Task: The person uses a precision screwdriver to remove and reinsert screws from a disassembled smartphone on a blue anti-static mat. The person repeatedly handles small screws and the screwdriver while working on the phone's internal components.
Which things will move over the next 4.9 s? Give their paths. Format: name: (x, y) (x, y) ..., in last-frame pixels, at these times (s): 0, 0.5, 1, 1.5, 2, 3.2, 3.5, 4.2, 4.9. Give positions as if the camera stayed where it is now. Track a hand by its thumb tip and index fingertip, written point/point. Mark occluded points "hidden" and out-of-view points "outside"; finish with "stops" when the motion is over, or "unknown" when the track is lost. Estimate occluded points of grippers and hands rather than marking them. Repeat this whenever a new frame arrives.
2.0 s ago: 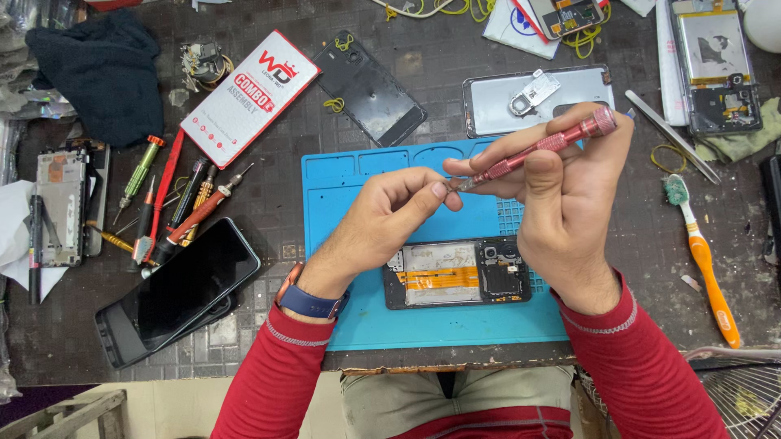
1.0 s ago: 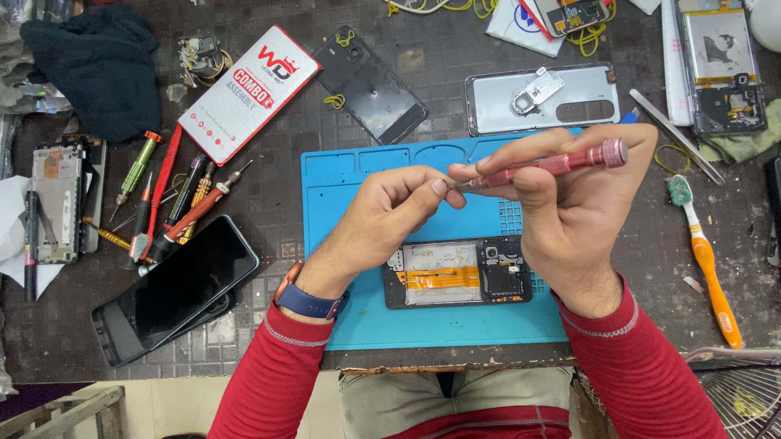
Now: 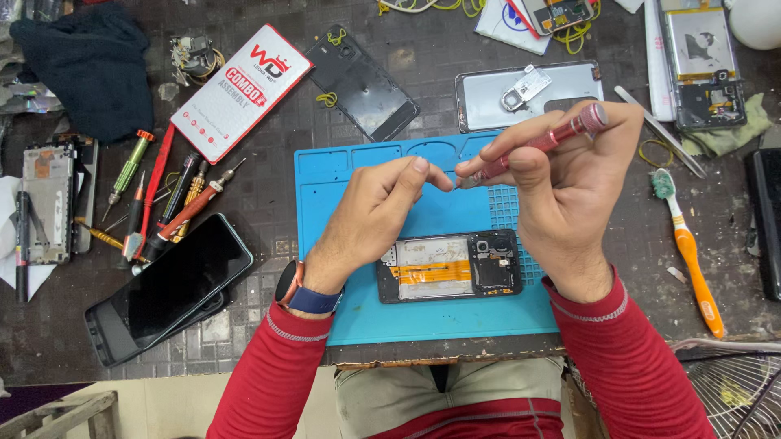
pink precision screwdriver: (535, 149) (536, 180) (558, 206) (550, 203) (547, 210) (556, 219) stops
left hand: (422, 163)/(441, 190) (401, 153)/(425, 182) (397, 145)/(424, 173) (400, 144)/(427, 175) (399, 145)/(428, 175) (372, 132)/(411, 162) (376, 135)/(415, 165) (374, 134)/(412, 165) (360, 130)/(411, 165)
right hand: (520, 153)/(565, 134) (518, 192)/(553, 173) (546, 213)/(566, 190) (541, 209)/(561, 186) (534, 212)/(563, 193) (548, 230)/(591, 209) (545, 233)/(590, 210) (539, 228)/(592, 205) (546, 226)/(591, 205)

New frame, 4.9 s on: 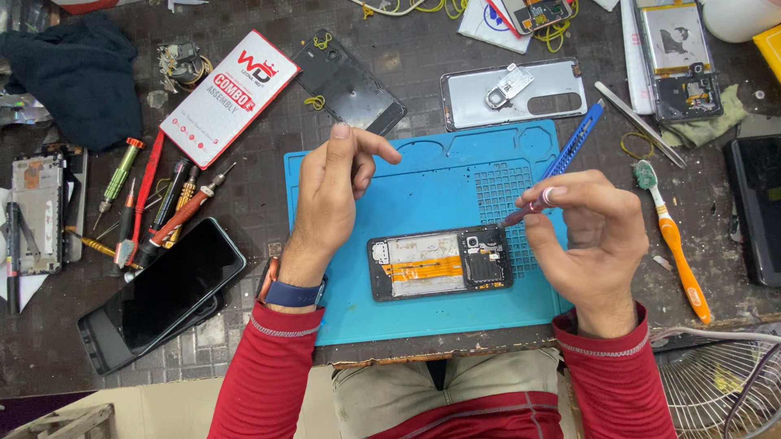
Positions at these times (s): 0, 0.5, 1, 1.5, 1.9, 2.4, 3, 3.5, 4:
left hand: (339, 127)/(392, 162) (334, 127)/(389, 161) (332, 126)/(388, 160) (369, 142)/(380, 159) (308, 116)/(327, 132) (371, 158)/(362, 160) (362, 175)/(369, 163) (378, 167)/(373, 162) (389, 153)/(384, 149)
right hand: (524, 215)/(564, 192) (523, 218)/(570, 193) (519, 215)/(573, 191) (516, 215)/(558, 192) (525, 211)/(565, 190) (528, 206)/(567, 190) (536, 204)/(573, 181) (531, 204)/(569, 184) (528, 202)/(565, 183)

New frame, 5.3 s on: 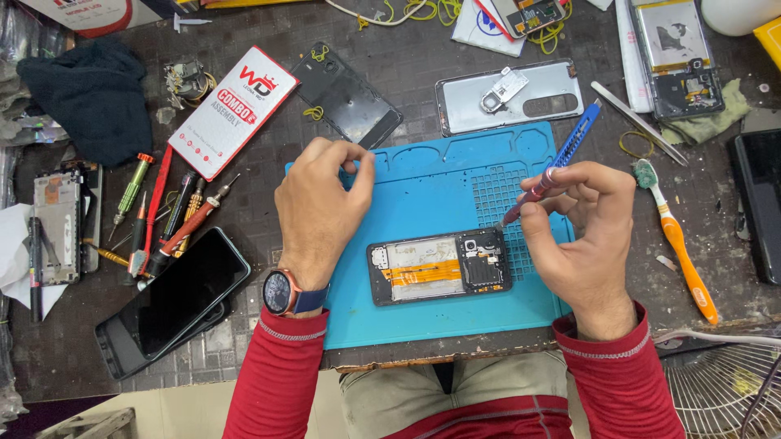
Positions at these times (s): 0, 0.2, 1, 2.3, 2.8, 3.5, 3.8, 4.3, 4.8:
pink precision screwdriver: (528, 198) (529, 197) (529, 196) (532, 194) (529, 196) (528, 195) (552, 214) (529, 228) (524, 229)
left hand: (368, 160)/(362, 164) (372, 158)/(371, 153) (357, 176)/(359, 166) (367, 183)/(365, 163) (366, 182)/(362, 176) (405, 179)/(422, 195) (431, 202)/(438, 227) (438, 205)/(448, 230) (442, 209)/(447, 228)
right hand: (530, 202)/(565, 170) (530, 201)/(569, 171) (532, 199)/(569, 172) (534, 198)/(569, 174) (532, 199)/(570, 175) (514, 212)/(559, 164) (526, 211)/(598, 190) (510, 224)/(575, 221) (503, 225)/(565, 222)

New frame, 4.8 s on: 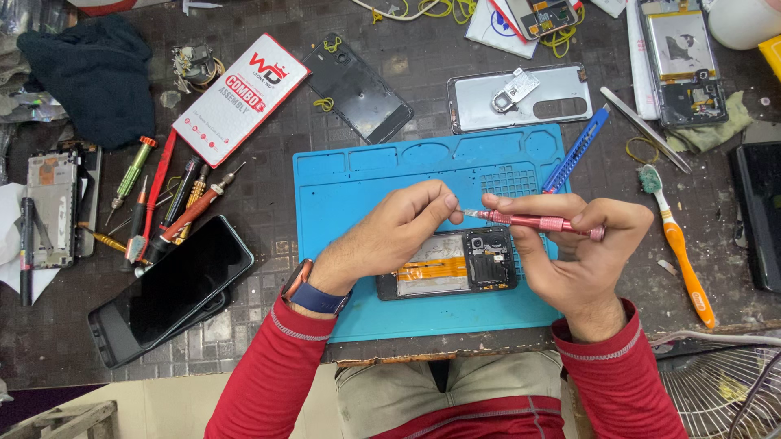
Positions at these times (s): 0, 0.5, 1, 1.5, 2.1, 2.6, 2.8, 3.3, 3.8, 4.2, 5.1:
pink precision screwdriver: (535, 223) (535, 224) (540, 223) (591, 195) (546, 215) (508, 252) (505, 255) (496, 268) (497, 276) (501, 275) (501, 261)
left hand: (451, 201)/(454, 221) (455, 203)/(455, 222) (448, 192)/(472, 217) (373, 137)/(409, 167) (334, 123)/(371, 157) (334, 121)/(371, 155) (332, 121)/(370, 156) (332, 120)/(372, 157) (337, 123)/(379, 157) (368, 132)/(375, 158) (366, 130)/(372, 153)
right hand: (513, 218)/(575, 217) (513, 220)/(577, 215) (513, 220)/(581, 210) (558, 187)/(648, 179) (531, 225)/(598, 180) (494, 254)/(533, 220) (489, 256)/(531, 224) (489, 271)/(519, 244) (496, 285)/(514, 263) (496, 281)/(521, 260) (499, 270)/(531, 249)

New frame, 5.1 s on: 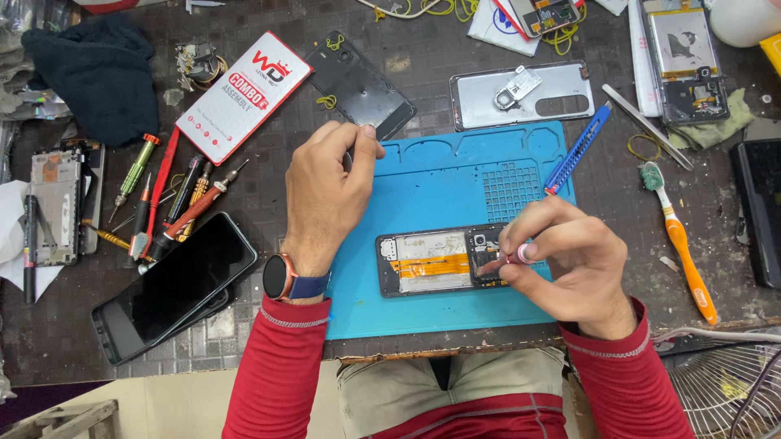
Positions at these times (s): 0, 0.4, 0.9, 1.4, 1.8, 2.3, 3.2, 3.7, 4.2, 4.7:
pink precision screwdriver: (505, 260) (548, 221) (563, 184) (575, 179) (577, 180) (604, 185) (546, 103) (521, 142) (505, 148) (498, 149)
left hand: (369, 128)/(375, 152) (390, 148)/(380, 160) (368, 160)/(383, 147) (399, 165)/(395, 156) (396, 157)/(390, 155) (379, 137)/(374, 139) (420, 157)/(424, 172) (407, 156)/(421, 177) (415, 162)/(428, 189) (421, 164)/(433, 189)
right hand: (503, 269)/(535, 248) (554, 229)/(575, 203) (584, 192)/(604, 184) (593, 187)/(613, 176) (595, 186)/(613, 179) (648, 186)/(650, 176) (517, 102)/(585, 59) (488, 152)/(569, 108) (470, 158)/(544, 104) (468, 159)/(532, 110)

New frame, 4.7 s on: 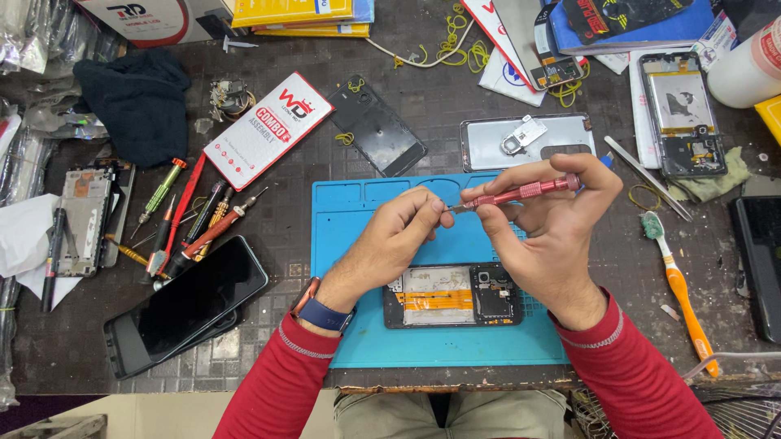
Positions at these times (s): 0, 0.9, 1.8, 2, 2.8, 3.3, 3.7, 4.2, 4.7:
pink precision screwdriver: (514, 195) (512, 199) (521, 197) (530, 187) (511, 223) (524, 200) (520, 206) (552, 235) (545, 242)
left hand: (439, 203)/(448, 226) (439, 207)/(448, 226) (435, 203)/(459, 224) (433, 201)/(462, 218) (440, 202)/(460, 217) (447, 208)/(463, 222) (449, 210)/(463, 223) (472, 250)/(472, 247) (478, 287)/(480, 269)
right hand: (484, 202)/(547, 163) (481, 208)/(543, 171) (484, 206)/(546, 166) (495, 201)/(555, 147) (509, 244)/(502, 198) (509, 211)/(527, 144) (513, 230)/(528, 160) (533, 248)/(572, 195) (523, 255)/(565, 202)

